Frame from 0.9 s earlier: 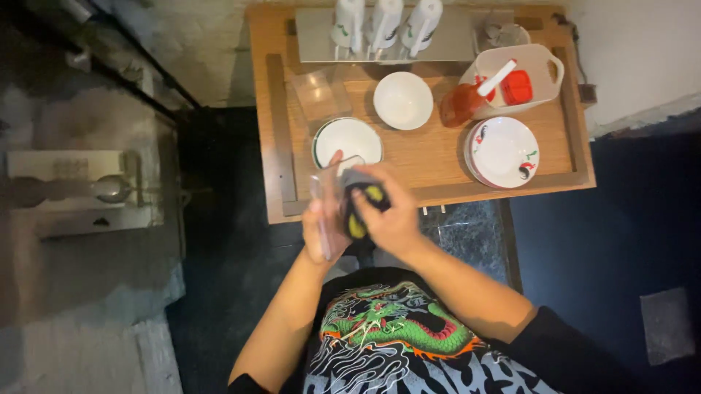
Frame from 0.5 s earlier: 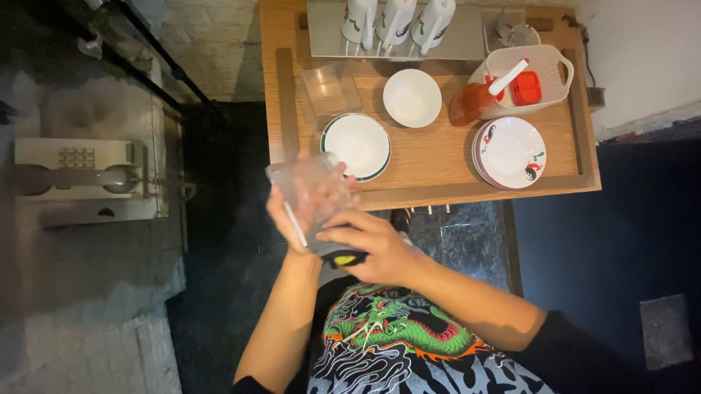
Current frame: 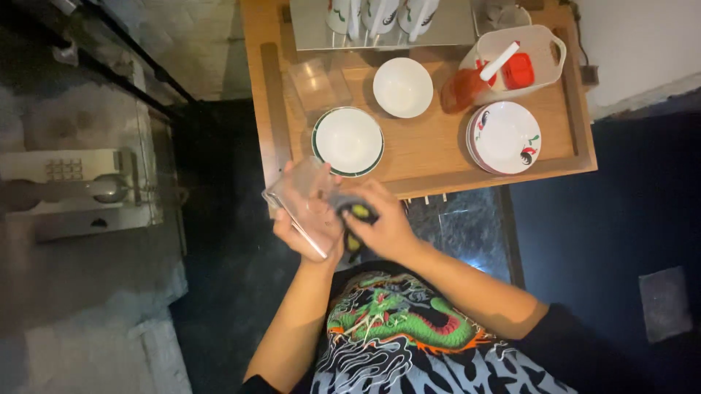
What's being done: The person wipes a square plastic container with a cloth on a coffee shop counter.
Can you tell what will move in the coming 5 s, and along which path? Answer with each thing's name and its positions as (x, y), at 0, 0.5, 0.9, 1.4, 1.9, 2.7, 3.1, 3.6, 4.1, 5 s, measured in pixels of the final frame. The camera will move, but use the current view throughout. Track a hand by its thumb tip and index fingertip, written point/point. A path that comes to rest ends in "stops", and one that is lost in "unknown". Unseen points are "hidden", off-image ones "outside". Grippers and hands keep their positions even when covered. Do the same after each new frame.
clear square plastic lid with oval hole: (308, 208) (321, 206) (346, 210) (352, 210) (347, 210) (332, 193) (326, 185) (341, 189) (349, 201) (341, 184)
black and yellow cloth: (355, 222) (358, 248) (377, 208) (379, 194) (390, 210) (391, 213) (388, 218) (368, 198) (374, 177) (400, 197)
left hand: (278, 212)/(293, 167) (292, 205)/(304, 160) (325, 219)/(343, 162) (349, 231)/(354, 163) (315, 201)/(344, 165) (289, 183)/(305, 181) (279, 178)/(298, 177) (314, 179)/(329, 180) (317, 194)/(331, 191) (295, 187)/(315, 174)
right hand: (343, 233)/(333, 210) (354, 243)/(347, 218) (367, 202)/(369, 180) (377, 169)/(376, 159) (387, 185)/(382, 180) (380, 195)/(379, 180) (377, 210)/(377, 189) (367, 211)/(361, 182) (369, 186)/(367, 157) (390, 209)/(383, 181)

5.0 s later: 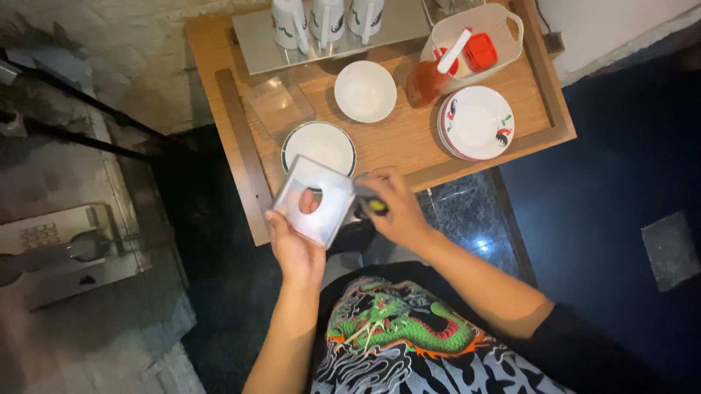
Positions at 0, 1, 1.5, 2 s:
clear square plastic lid with oval hole: (313, 200) (283, 91) (268, 89) (267, 92)
black and yellow cloth: (370, 205) (358, 132) (325, 116) (322, 110)
left hand: (266, 213)/(285, 195) (283, 107)/(251, 94) (263, 84)/(228, 84) (264, 92)/(229, 92)
right hand: (364, 218)/(350, 193) (313, 107)/(322, 103) (287, 92)/(294, 84) (286, 91)/(298, 89)

